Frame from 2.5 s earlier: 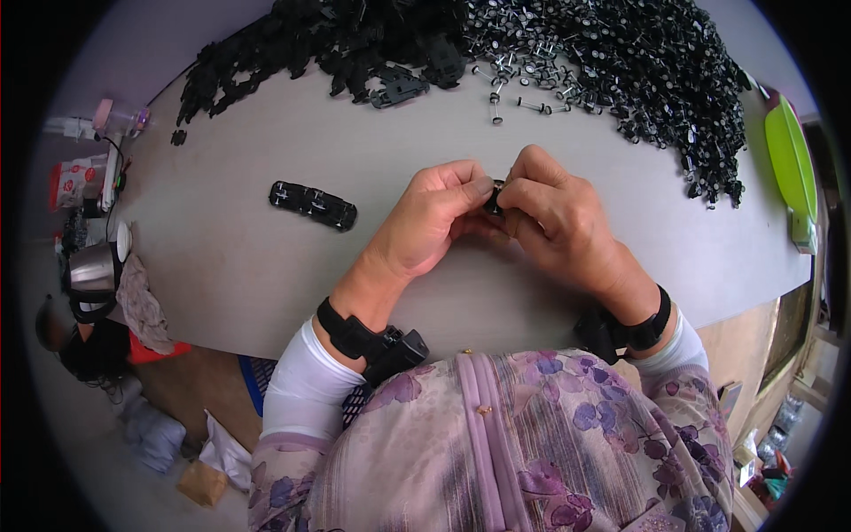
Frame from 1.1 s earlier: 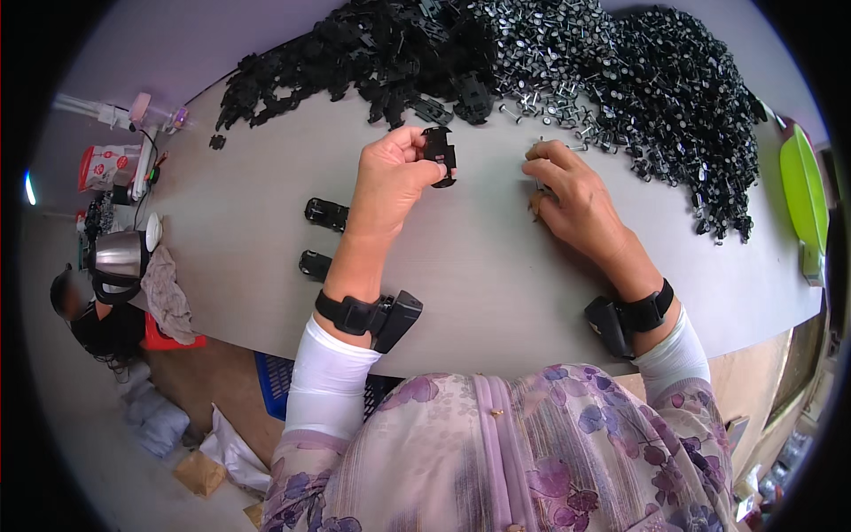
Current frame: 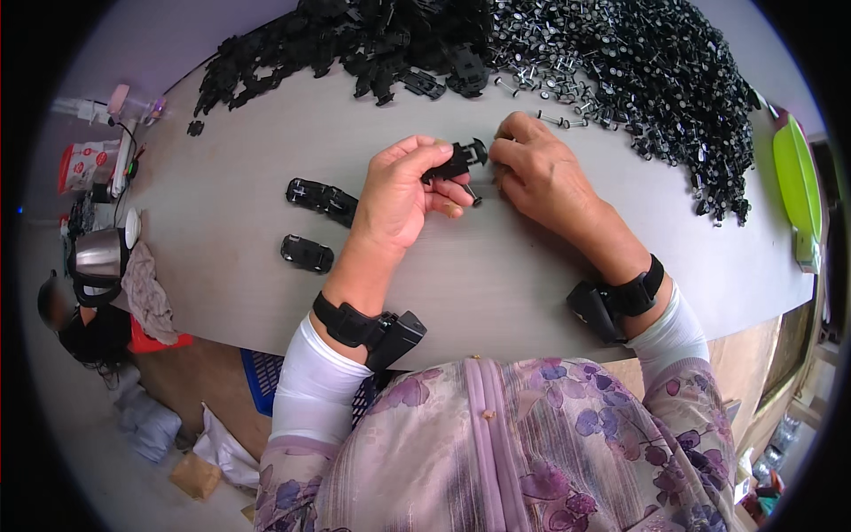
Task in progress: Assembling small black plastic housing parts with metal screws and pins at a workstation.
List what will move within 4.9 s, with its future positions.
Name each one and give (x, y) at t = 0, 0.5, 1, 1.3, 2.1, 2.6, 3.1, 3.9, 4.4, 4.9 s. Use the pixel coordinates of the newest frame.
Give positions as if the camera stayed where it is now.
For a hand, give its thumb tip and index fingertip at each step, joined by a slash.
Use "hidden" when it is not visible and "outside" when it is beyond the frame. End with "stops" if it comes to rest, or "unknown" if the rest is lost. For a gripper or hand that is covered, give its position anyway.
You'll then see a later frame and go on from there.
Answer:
black plastic toy car chassis: (455, 161) (483, 196) (497, 189) (512, 197) (496, 194) (524, 206) (521, 204) (515, 209) (505, 221) (312, 222)
metal axle pin with black wheels: (493, 170) (503, 195) (513, 186) (526, 195) (498, 197) (529, 212) (530, 207) hidden hidden hidden
metal axle pin with black wheels: (471, 194) (471, 194) (471, 194) (471, 194) (471, 194) (471, 194) (471, 194) (471, 194) (471, 194) (569, 173)
metal axle pin with black wheels: hidden hidden hidden hidden (620, 164) (620, 167) (568, 177) (518, 207) (509, 216) hidden
left hand: (443, 144)/(451, 154) (474, 176)/(489, 185) (492, 168)/(503, 181) (506, 172)/(510, 189) (479, 178)/(493, 177) (499, 189)/(515, 189) (500, 188)/(515, 190) (498, 181)/(516, 201) (516, 220)/(499, 224) (327, 215)/(297, 194)
right hand: (511, 170)/(498, 151) (517, 208)/(514, 199) (523, 203)/(528, 201) (535, 214)/(543, 212) (634, 176)/(632, 161) (634, 179)/(626, 168) (577, 192)/(575, 181) (531, 220)/(533, 210) (525, 233)/(520, 224) (572, 183)/(571, 172)

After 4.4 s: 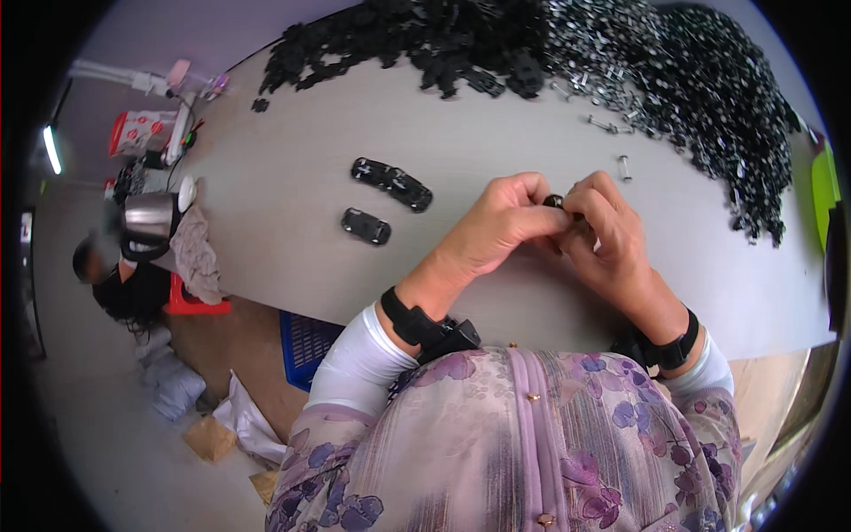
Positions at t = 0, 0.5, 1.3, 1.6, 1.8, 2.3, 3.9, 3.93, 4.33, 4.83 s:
black plastic toy car chassis: (555, 209) (374, 197) (312, 228) stops
metal axle pin with black wheels: hidden hidden hidden hidden hidden hidden (672, 142) (670, 143) (624, 197) (613, 196)
left hand: (564, 212)/(548, 215) (387, 193)/(361, 171) (437, 80)/(422, 73) (428, 104)/(416, 95) (436, 100)/(418, 87) (441, 81)/(413, 73) (563, 186)/(571, 193) (563, 185)/(572, 193) (565, 178)/(576, 189) (549, 165)/(576, 186)
right hand: (572, 226)/(568, 216) (618, 186)/(618, 175) (606, 199)/(602, 193) (605, 209)/(599, 202) (603, 213)/(597, 205) (607, 220)/(604, 202) (680, 145)/(677, 135) (678, 148)/(676, 137) (628, 184)/(635, 175) (633, 210)/(623, 200)

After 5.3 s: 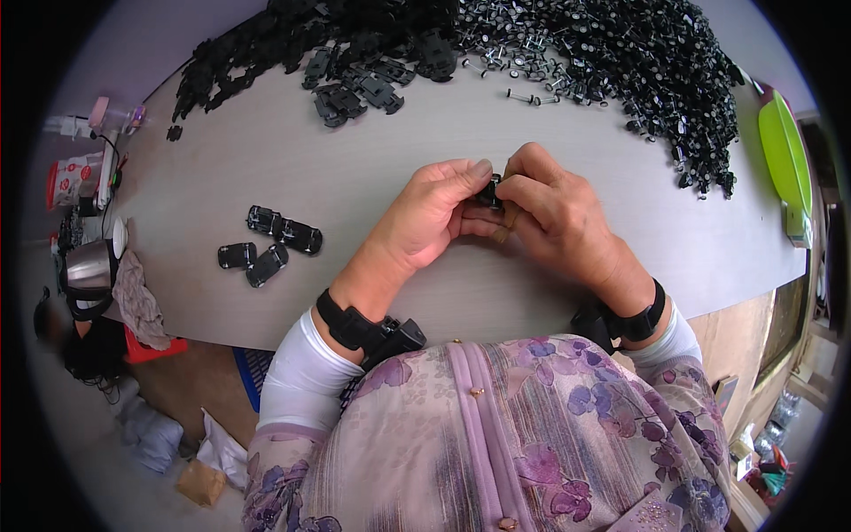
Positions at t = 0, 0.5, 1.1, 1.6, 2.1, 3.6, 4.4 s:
black plastic toy car chassis: (487, 193) (486, 196) (292, 219) (288, 202) stops
black plastic toy car chassis: (379, 93) (379, 93) (379, 93) (398, 90) (466, 148) (485, 185) (487, 186)
metal axle pin with black wheels: hidden hidden hidden hidden hidden (583, 109) (558, 184)
left hand: (481, 163)/(504, 184) (484, 186)/(482, 200) (303, 221)/(282, 230) (380, 104)/(386, 78) (476, 169)/(464, 127) (482, 169)/(482, 176) (484, 166)/(491, 169)
right hand: (511, 206)/(507, 195) (507, 210)/(504, 204) (523, 112)/(520, 111) (534, 170)/(529, 156) (536, 184)/(534, 166) (594, 118)/(584, 110) (571, 182)/(570, 196)

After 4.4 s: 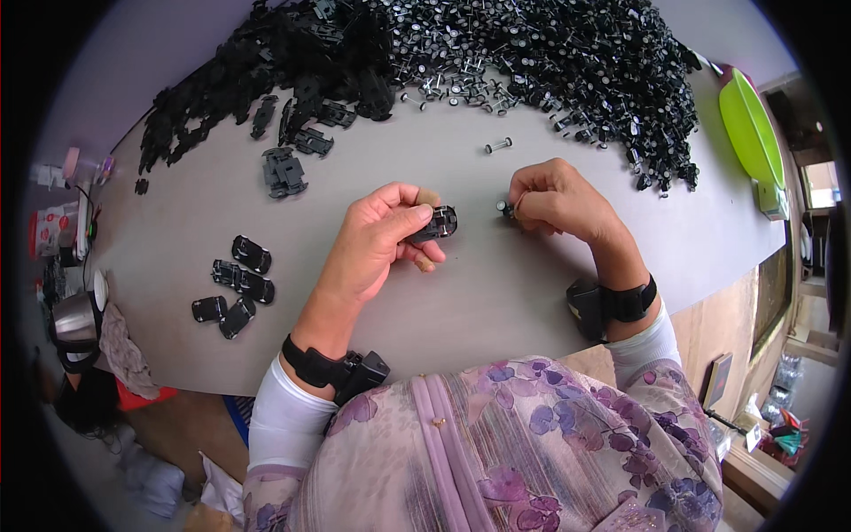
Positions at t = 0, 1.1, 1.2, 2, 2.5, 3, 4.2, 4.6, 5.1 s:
black plastic toy car chassis: (432, 223) (432, 238) (431, 239) (239, 242) stops
black plastic toy car chassis: (283, 172) (283, 172) (283, 172) (283, 172) (282, 170) (285, 173) (403, 260) (390, 238) (433, 222)
metal axle pin with black wheels: (507, 209) (437, 236) (436, 237) hidden hidden hidden hidden hidden hidden
metal axle pin with black wheels: (497, 145) (497, 145) (497, 145) (492, 159) (485, 174) hidden (421, 253) (411, 227) (454, 216)
left hand: (427, 204)/(437, 205) (423, 217)/(432, 239) (422, 218)/(429, 240) (246, 244)/(225, 246) (304, 167)/(285, 169) (308, 175)/(309, 163) (403, 233)/(407, 241) (391, 212)/(406, 211) (426, 201)/(444, 199)
right hand: (520, 205)/(521, 219) (459, 243)/(450, 239) (456, 245)/(448, 241) (496, 163)/(498, 152) (501, 175)/(494, 172) (494, 193)/(481, 179) (531, 153)/(524, 141) (527, 143)/(524, 136) (516, 117)/(504, 98)

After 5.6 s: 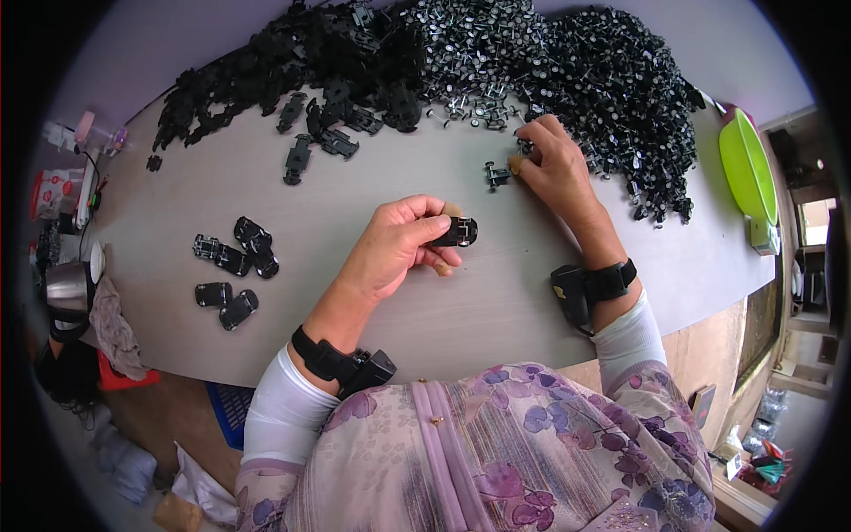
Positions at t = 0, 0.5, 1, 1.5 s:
metal axle pin with black wheels: (524, 146) (488, 197) (516, 199) hidden
left hand: (444, 217)/(458, 216) (437, 195)/(461, 214) (433, 204)/(461, 210) (440, 221)/(464, 225)
right hand: (519, 158)/(522, 137) (498, 215)/(490, 188) (512, 216)/(508, 191) (584, 166)/(578, 150)

